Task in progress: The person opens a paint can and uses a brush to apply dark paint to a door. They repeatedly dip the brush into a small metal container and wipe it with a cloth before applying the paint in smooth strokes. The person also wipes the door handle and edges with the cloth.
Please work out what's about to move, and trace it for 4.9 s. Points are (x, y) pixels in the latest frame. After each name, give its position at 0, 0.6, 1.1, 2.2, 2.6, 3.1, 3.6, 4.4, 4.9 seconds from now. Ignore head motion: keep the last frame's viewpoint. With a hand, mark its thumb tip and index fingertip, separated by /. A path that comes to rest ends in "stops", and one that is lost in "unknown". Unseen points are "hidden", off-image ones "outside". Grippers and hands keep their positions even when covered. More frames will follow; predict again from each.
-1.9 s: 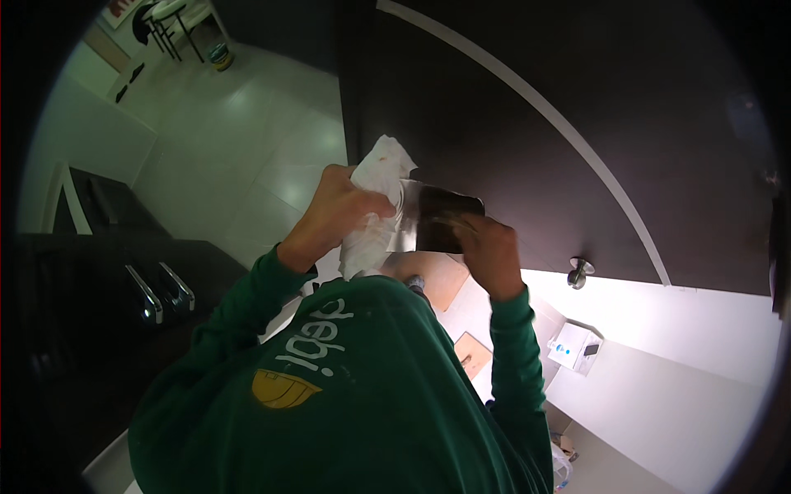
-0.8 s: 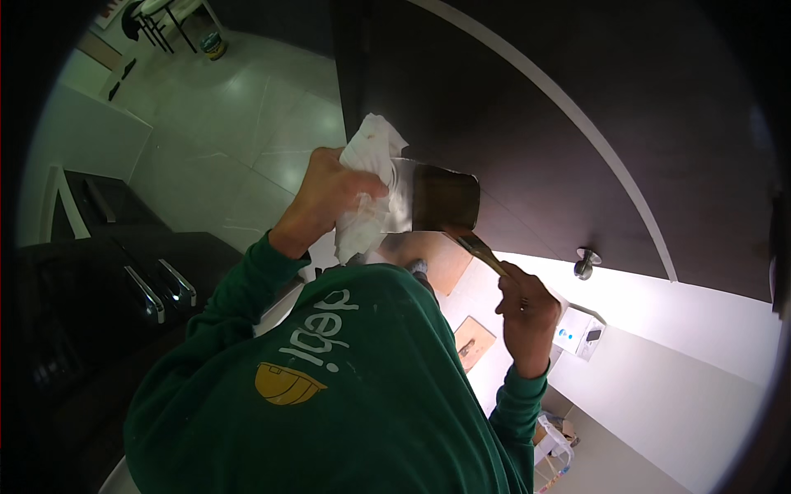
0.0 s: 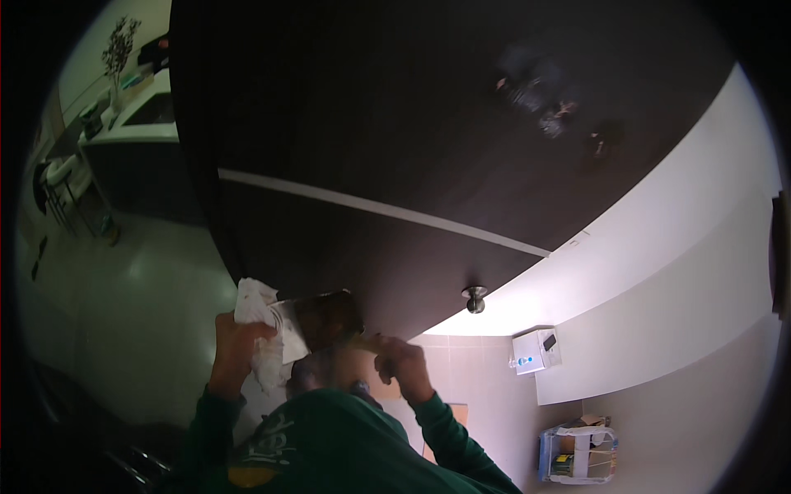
cut-open metal paint can: (316, 324) (317, 325) (314, 324) (313, 315) (298, 310) (241, 326) (214, 317) (230, 323) (215, 323)
white cloth: (263, 331) (259, 333) (262, 338) (248, 325) (246, 355) (209, 341) (187, 335) (199, 337) (186, 337)
wooden-handled paintbrush: (367, 343) (363, 352) (362, 327) (414, 320) (591, 88) hidden hidden hidden hidden
left hand: (267, 329)/(269, 320) (265, 334)/(266, 320) (265, 335)/(265, 329) (271, 339)/(267, 334) (251, 335)/(245, 327) (213, 337)/(208, 327) (188, 337)/(185, 325) (200, 343)/(194, 335) (193, 342)/(187, 335)
right hand: (387, 341)/(376, 342) (380, 361)/(378, 352) (393, 325)/(381, 328) (432, 330)/(429, 318) (615, 155)/(627, 127) unknown

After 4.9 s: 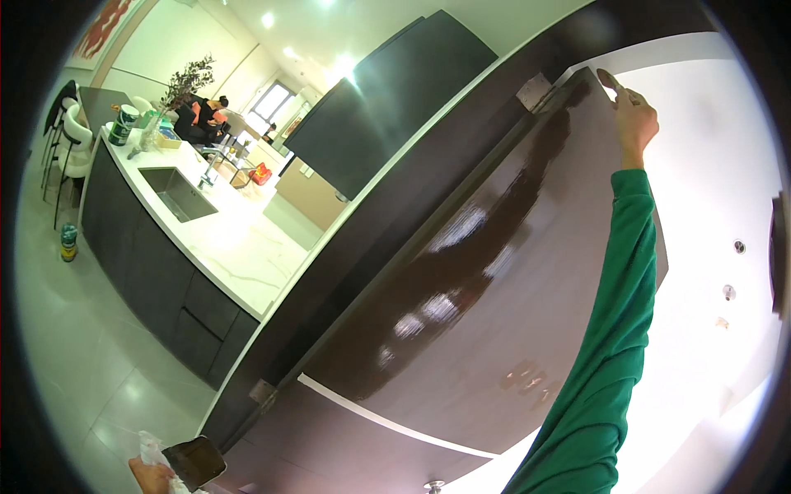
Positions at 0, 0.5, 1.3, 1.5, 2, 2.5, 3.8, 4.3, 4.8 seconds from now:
white cloth: (156, 457) (148, 460) (155, 474) (154, 474) (159, 471) (152, 461) (154, 471) stops
wooden-handled paintbrush: (615, 88) (606, 86) (569, 120) (555, 142) (593, 174) (608, 135) (606, 128) (572, 211) (585, 148)
left hand: (164, 466)/(157, 456) (154, 469)/(149, 461) (153, 472)/(154, 475) (158, 479)/(152, 475) (161, 474)/(157, 469) (151, 463)/(146, 456) (151, 472)/(150, 471) (154, 473)/(152, 465) (155, 470)/(152, 463)
right hand: (623, 89)/(623, 91) (614, 88)/(614, 91) (583, 120)/(579, 128) (570, 142)/(564, 151) (621, 154)/(618, 172) (628, 125)/(626, 131) (618, 127)/(616, 133) (601, 191)/(595, 206) (606, 131)/(605, 141)

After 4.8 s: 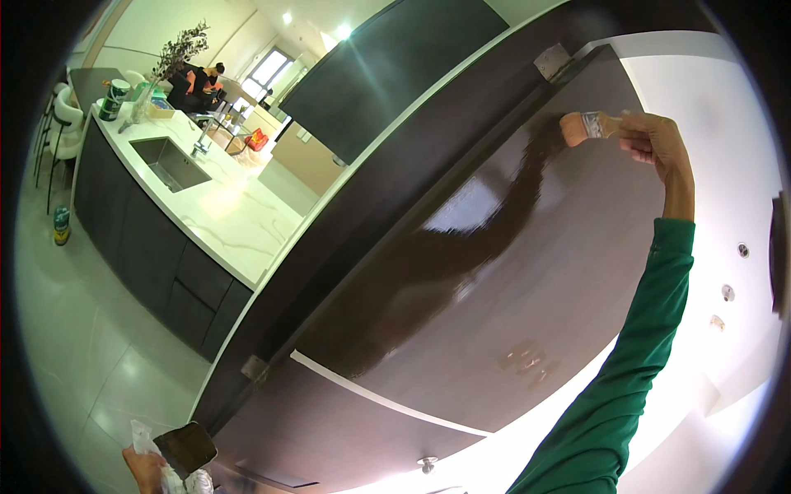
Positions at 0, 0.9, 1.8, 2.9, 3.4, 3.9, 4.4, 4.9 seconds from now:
cut-open metal paint can: (185, 450) (179, 447) (178, 457) (178, 453) (185, 457) (227, 467) (292, 488) outside
white cloth: (152, 451) (141, 445) (145, 459) (152, 471) (161, 484) (186, 478) outside outside
wooden-handled paintbrush: (603, 126) (641, 75) (635, 78) (545, 241) (660, 156) (360, 437) (285, 483) (327, 489)
left hand: (150, 455)/(147, 448) (144, 455)/(133, 443) (143, 465)/(134, 456) (147, 463)/(144, 455) (153, 465)/(148, 463) (186, 473)/(183, 472) outside/(257, 489) outside
right hand: (628, 111)/(624, 122) (653, 75)/(652, 81) (643, 79)/(643, 81) (581, 218)/(575, 231) (688, 164)/(678, 164) (387, 438)/(380, 429) (297, 481)/(291, 477) (275, 487)/(271, 484)

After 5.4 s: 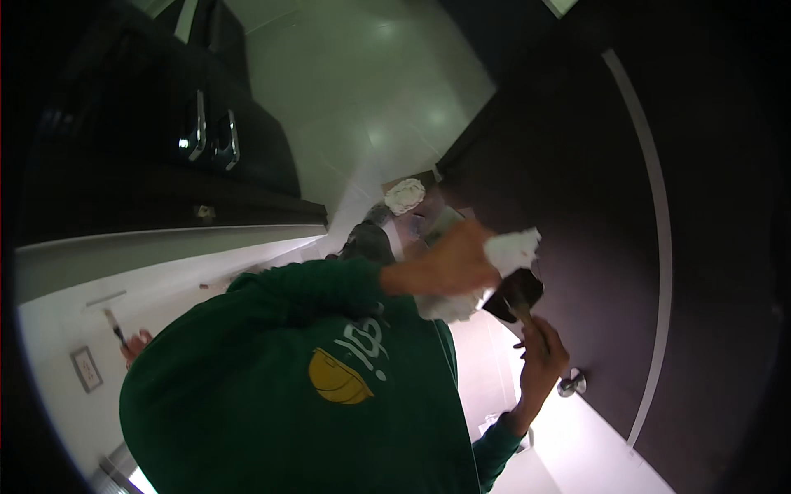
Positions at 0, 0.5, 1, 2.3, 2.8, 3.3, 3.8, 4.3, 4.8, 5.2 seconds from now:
cut-open metal paint can: (510, 294) (516, 327) (511, 329) (519, 256) (524, 238) (521, 237) (540, 242) (545, 234) (539, 224) (537, 233)
white cloth: (492, 266) (506, 303) (503, 304) (485, 206) (493, 183) (497, 187) (505, 179) (505, 169) stops
wooden-handled paintbrush: (524, 315) (532, 338) (526, 345) hidden hidden hidden (534, 296) (518, 303) (534, 316) (528, 291)
left hand: (488, 276)/(493, 262) (505, 313)/(507, 299) (499, 319)/(500, 305) (491, 223)/(493, 213) (497, 200)/(507, 190) (503, 201)/(506, 194) (509, 192)/(512, 188) (512, 182)/(520, 177) (505, 175)/(508, 172) (505, 181)/(516, 174)
right hand: (533, 330)/(533, 319) (535, 346)/(540, 338) (528, 350)/(533, 344) (485, 259)/(485, 251) (480, 237)/(479, 238) (500, 245)/(504, 239) (537, 320)/(544, 307) (516, 330)/(522, 325) (539, 355)/(535, 344) (547, 336)/(531, 313)

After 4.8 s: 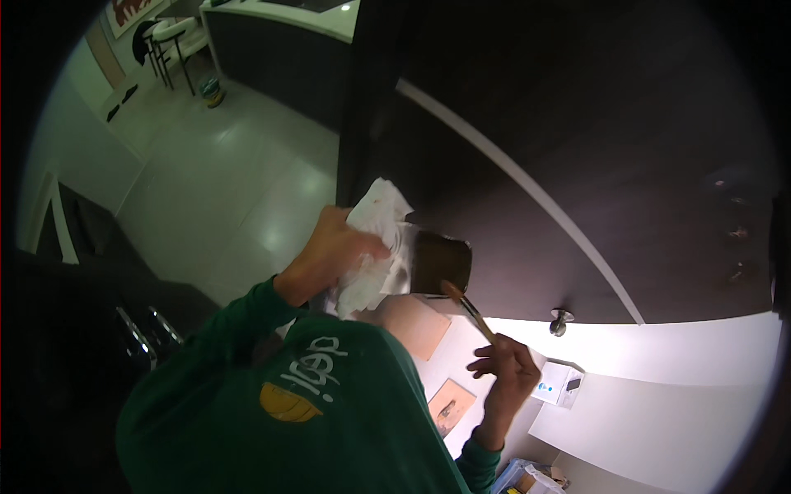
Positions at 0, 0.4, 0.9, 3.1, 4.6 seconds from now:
cut-open metal paint can: (429, 262) (433, 268) (436, 268) (368, 250) (370, 252)
white cloth: (373, 245) (376, 242) (377, 237) (317, 243) (322, 247)
wooden-handled paintbrush: (478, 320) (463, 301) (456, 311) (668, 176) hidden
left hand: (379, 249)/(380, 241) (383, 252)/(388, 236) (388, 246)/(392, 235) (323, 249)/(323, 245) (330, 243)/(327, 238)
right hand: (503, 343)/(495, 337) (502, 321)/(479, 313) (477, 332)/(474, 317) (710, 200)/(700, 187) unknown

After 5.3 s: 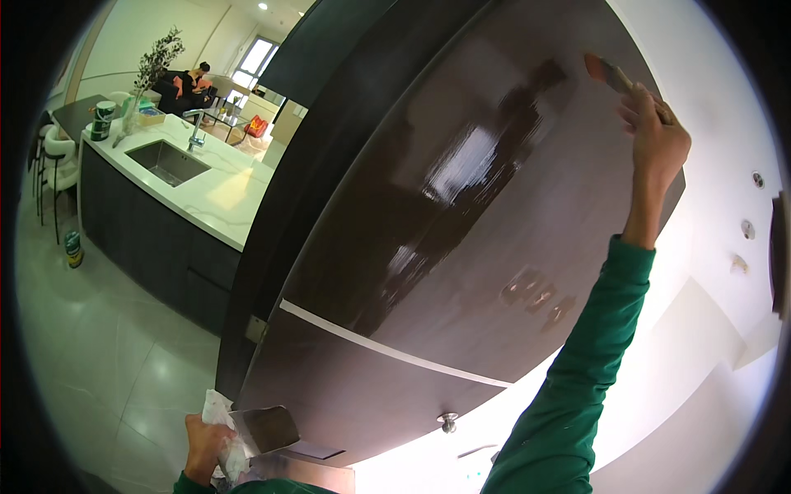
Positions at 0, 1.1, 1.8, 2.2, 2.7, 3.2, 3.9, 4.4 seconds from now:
wooden-handled paintbrush: (624, 84) (417, 323) (424, 315) (389, 334) (385, 332) (518, 186) (432, 330) (513, 231)
right hand: (639, 85)/(633, 91) (420, 337)/(426, 323) (445, 310)/(443, 310) (404, 327)/(400, 328) (402, 328)/(401, 330) (557, 177)/(543, 178) (454, 333)/(449, 322) (539, 232)/(535, 220)

